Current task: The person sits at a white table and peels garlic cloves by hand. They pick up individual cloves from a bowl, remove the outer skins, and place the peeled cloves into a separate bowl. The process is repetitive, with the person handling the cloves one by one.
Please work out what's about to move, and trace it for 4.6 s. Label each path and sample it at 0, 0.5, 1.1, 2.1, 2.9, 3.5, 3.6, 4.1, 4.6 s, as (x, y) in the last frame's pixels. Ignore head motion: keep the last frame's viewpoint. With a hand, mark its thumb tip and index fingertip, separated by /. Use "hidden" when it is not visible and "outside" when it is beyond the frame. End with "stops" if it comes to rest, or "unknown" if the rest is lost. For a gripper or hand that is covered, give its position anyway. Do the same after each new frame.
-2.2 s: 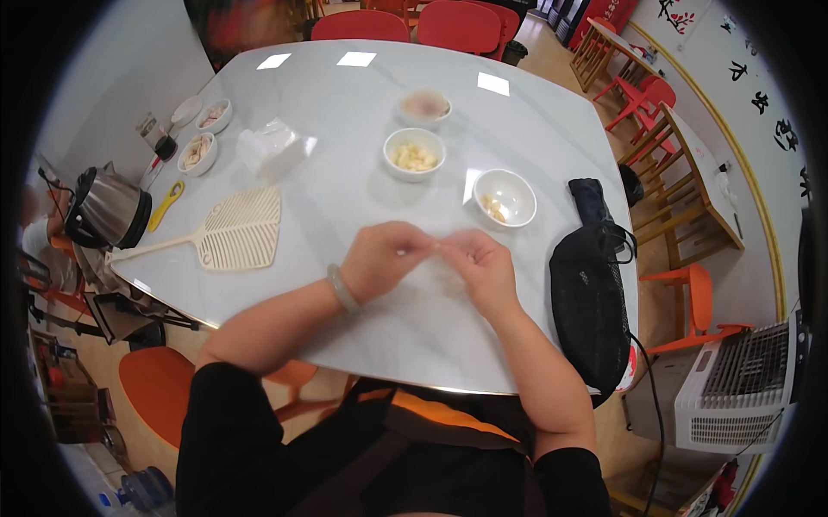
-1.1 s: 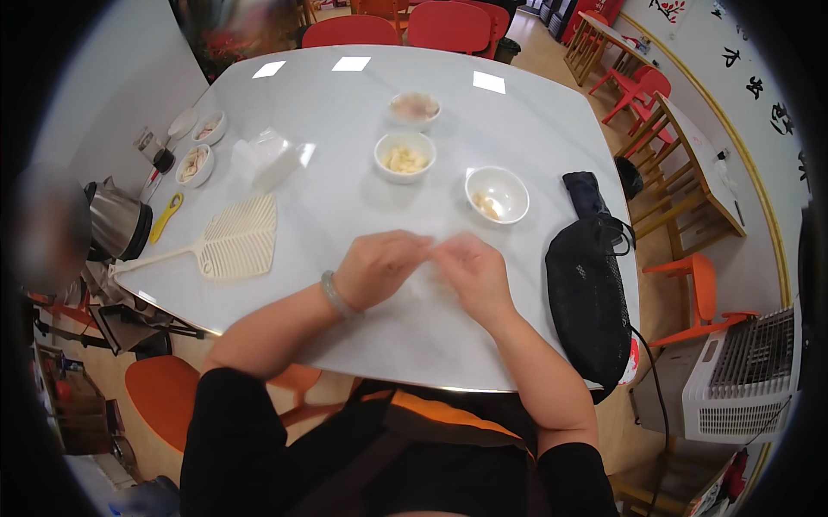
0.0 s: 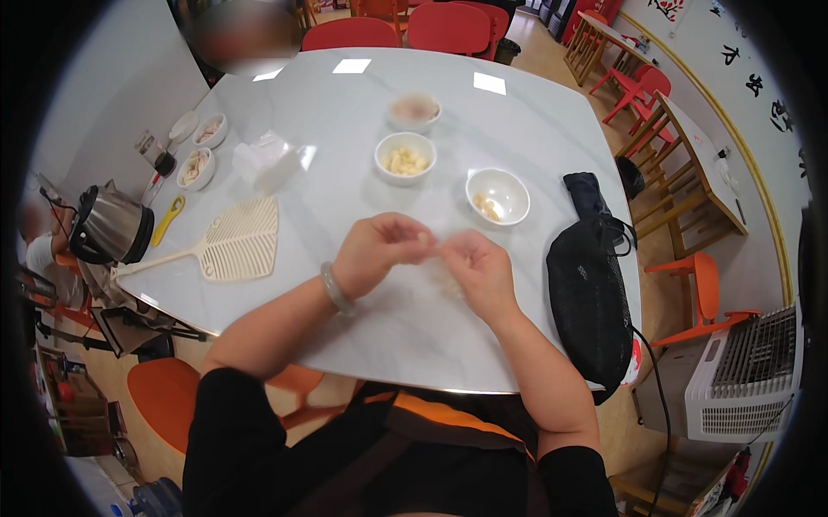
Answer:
left hand: (420, 245)/(425, 232) (426, 252)/(423, 252) (421, 257)/(417, 254) (424, 251)/(429, 239) (423, 254)/(432, 234) (424, 246)/(429, 242) (424, 256)/(425, 246) (427, 264)/(428, 254) (424, 258)/(427, 255)

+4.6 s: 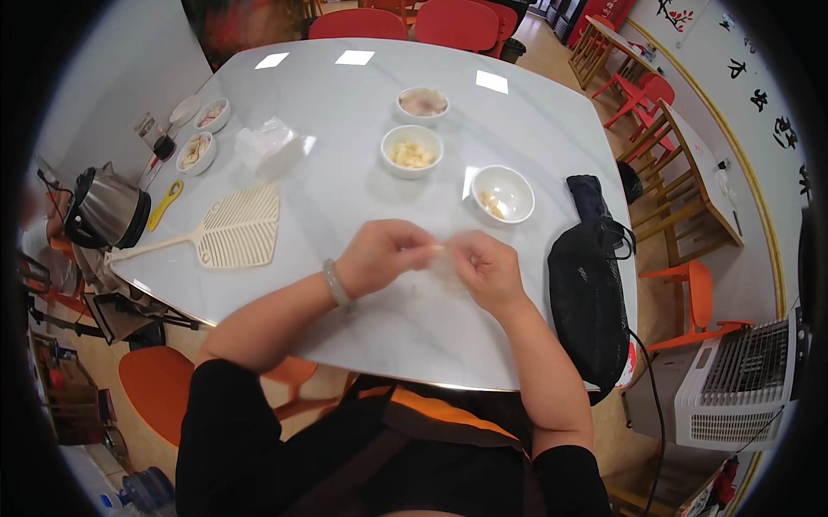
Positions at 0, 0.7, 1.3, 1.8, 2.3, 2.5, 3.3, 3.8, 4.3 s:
left hand: (428, 253)/(430, 250) (429, 253)/(431, 248) (429, 253)/(432, 237) (426, 250)/(428, 240) (427, 248)/(430, 237) (427, 242)/(435, 227) (428, 244)/(435, 233) (426, 246)/(428, 239) (422, 249)/(424, 243)

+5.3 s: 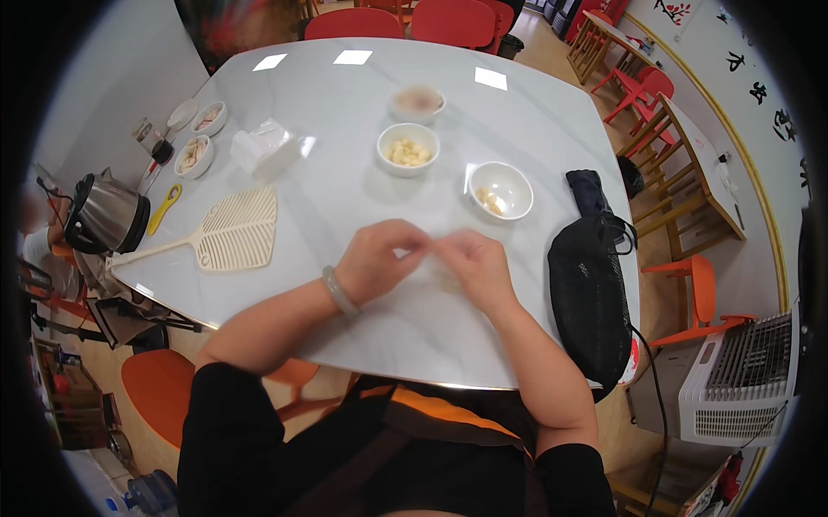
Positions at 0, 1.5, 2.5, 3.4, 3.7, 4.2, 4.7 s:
left hand: (420, 248)/(423, 243) (420, 251)/(424, 244) (421, 252)/(427, 224) stops

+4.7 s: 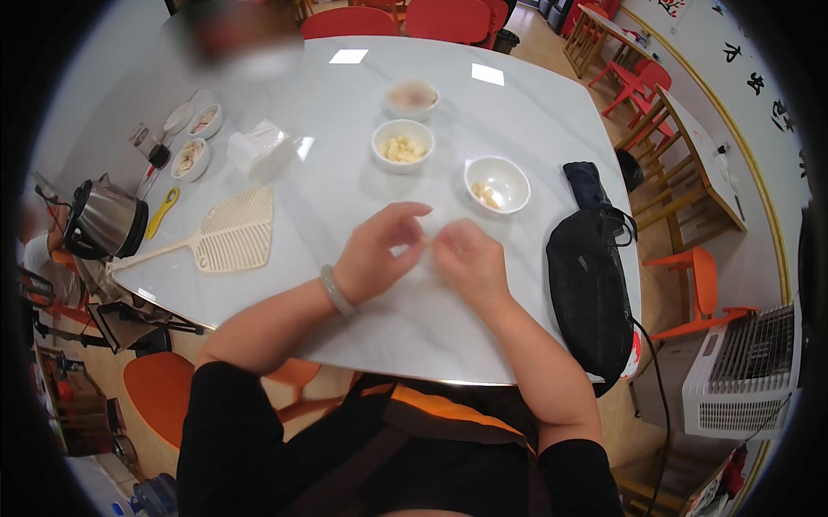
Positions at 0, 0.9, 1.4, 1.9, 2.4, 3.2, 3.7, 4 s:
garlic clove: (428, 240) (425, 234) (415, 228) (441, 239) (410, 212) hidden hidden hidden
left hand: (416, 245)/(425, 215) (415, 229)/(419, 224) (414, 229)/(418, 223) (433, 245)/(431, 240) (407, 215)/(412, 224) (390, 130)/(391, 124) (435, 223)/(441, 205) (442, 241)/(451, 230)
right hand: (439, 245)/(440, 243) (438, 246)/(443, 244) (444, 246)/(448, 242) (450, 238)/(455, 236) (452, 233)/(456, 230) (450, 226)/(450, 221) (457, 240)/(451, 207) (459, 235)/(464, 217)

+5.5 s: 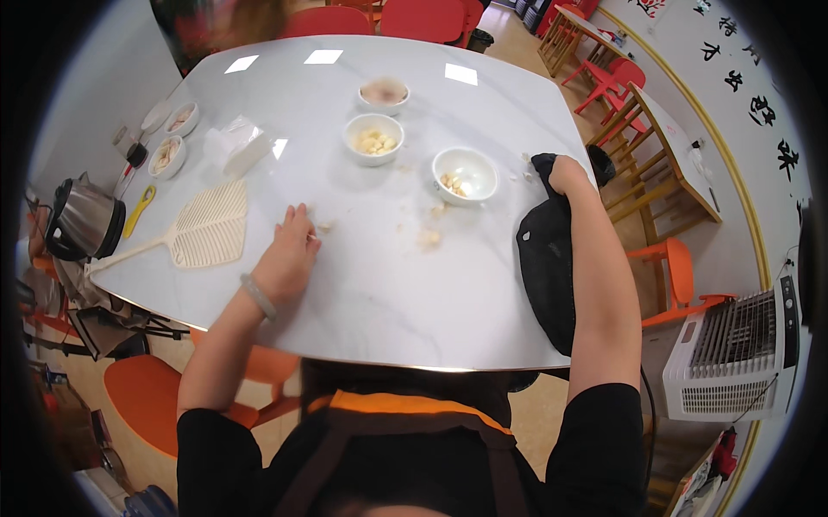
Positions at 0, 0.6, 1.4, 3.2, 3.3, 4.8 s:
dark navy cloth: (549, 173) (552, 162) (521, 166) (473, 230) (475, 229) (517, 173)
white bowl with a few garlic bits: (464, 176) (464, 176) (475, 163) (464, 146) stops
left hand: (311, 241)/(309, 226) (402, 239)/(403, 210) (456, 162)/(460, 170) (362, 174)/(367, 178) (362, 175)/(367, 179) (390, 195)/(394, 188)
right hand: (555, 176)/(556, 171) (547, 165)/(557, 161) (528, 164)/(511, 152) (486, 211)/(486, 199) (487, 208)/(486, 196) (427, 173)/(423, 160)

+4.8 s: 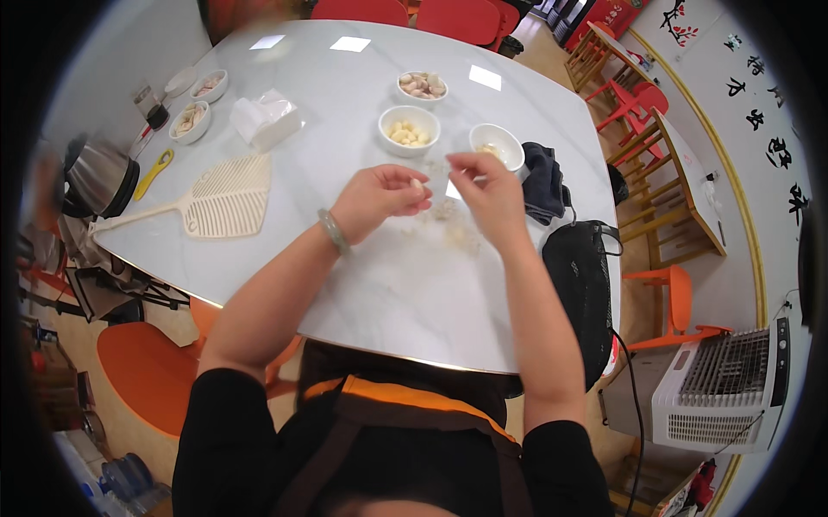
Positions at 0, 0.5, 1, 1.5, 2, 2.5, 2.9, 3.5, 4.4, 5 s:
garlic clove: (417, 185) (428, 198) (427, 197) (427, 204) stops
left hand: (420, 188)/(424, 182) (423, 206)/(427, 195) (420, 202)/(426, 192) (415, 210)/(422, 198) (412, 211)/(416, 203) (414, 210)/(421, 201) (415, 210)/(421, 204) stops
right hand: (459, 171)/(456, 158) (438, 200)/(437, 194) (436, 200)/(437, 196) (432, 211)/(435, 209) (434, 211)/(434, 213) (435, 209)/(432, 216) (435, 210)/(433, 215) (433, 211)/(432, 216) (435, 214)/(434, 218) (439, 208)/(438, 214)

